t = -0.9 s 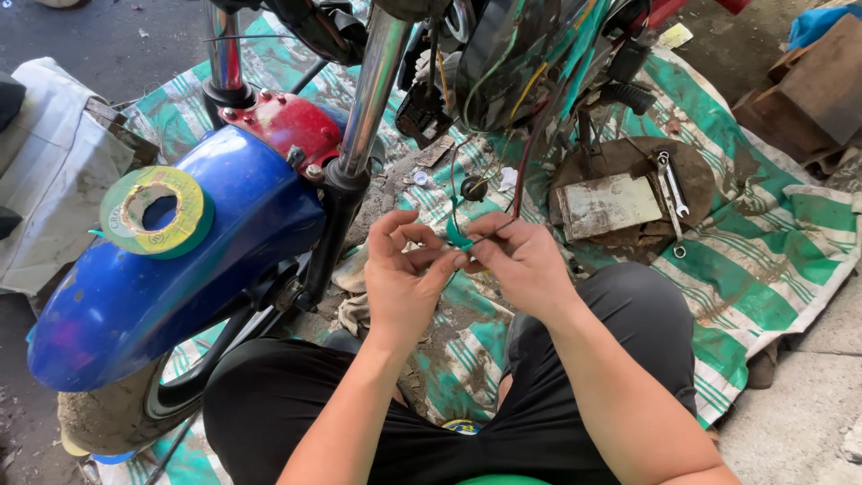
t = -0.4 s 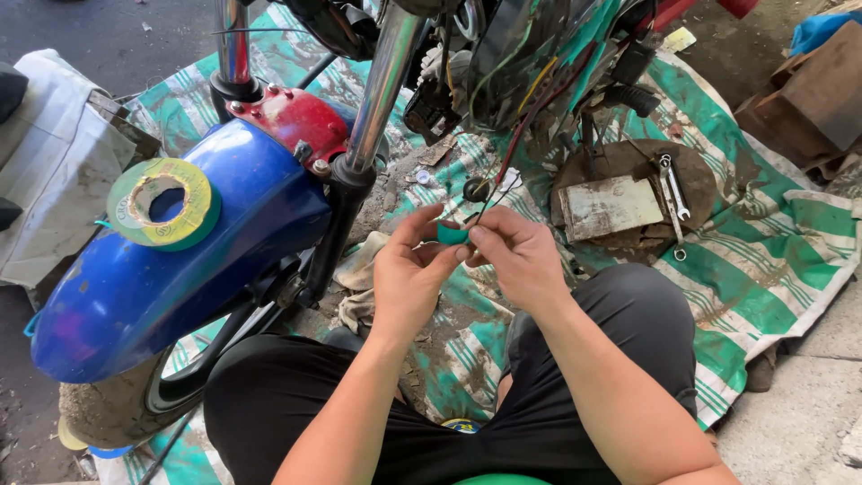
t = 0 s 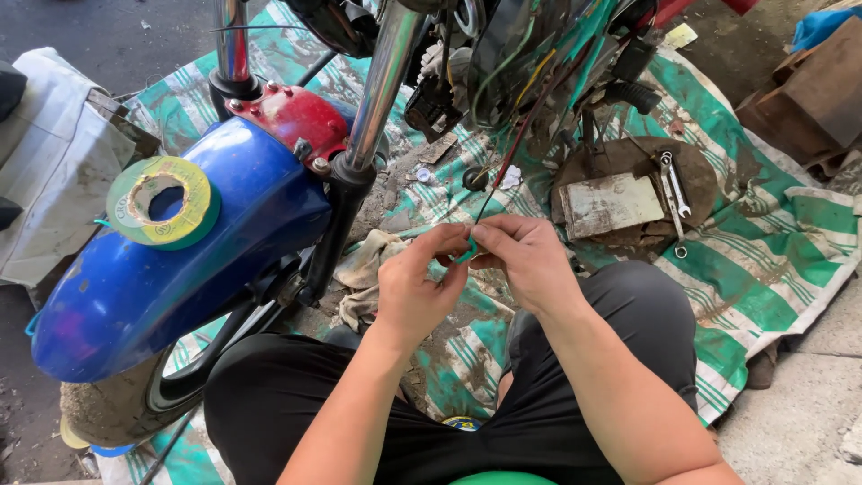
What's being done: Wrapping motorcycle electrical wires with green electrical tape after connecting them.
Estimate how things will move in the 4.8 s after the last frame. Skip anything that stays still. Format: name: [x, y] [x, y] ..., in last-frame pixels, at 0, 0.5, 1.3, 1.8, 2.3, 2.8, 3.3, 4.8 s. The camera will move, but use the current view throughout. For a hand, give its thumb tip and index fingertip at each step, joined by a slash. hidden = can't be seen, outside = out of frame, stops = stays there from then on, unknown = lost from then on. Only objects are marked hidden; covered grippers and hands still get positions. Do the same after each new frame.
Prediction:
strip of green electrical tape: [466, 251] [469, 246] [466, 235] [455, 236] [455, 236] [458, 252] [464, 246] [414, 228]
red and black motorcycle wires: [485, 205] [493, 208] [475, 201] [470, 202] [470, 205] [482, 208] [485, 205] [407, 194]
left hand: [466, 254]/[464, 221] [458, 259]/[454, 223] [456, 252]/[433, 212] [462, 251]/[413, 199] [457, 245]/[440, 219] [452, 252]/[446, 212] [470, 263]/[461, 238] [396, 235]/[398, 233]
right hand: [477, 227]/[469, 230] [474, 248]/[468, 236] [465, 239]/[477, 210] [464, 237]/[458, 229] [462, 231]/[460, 230] [455, 250]/[460, 226] [472, 257]/[475, 224] [439, 243]/[430, 238]

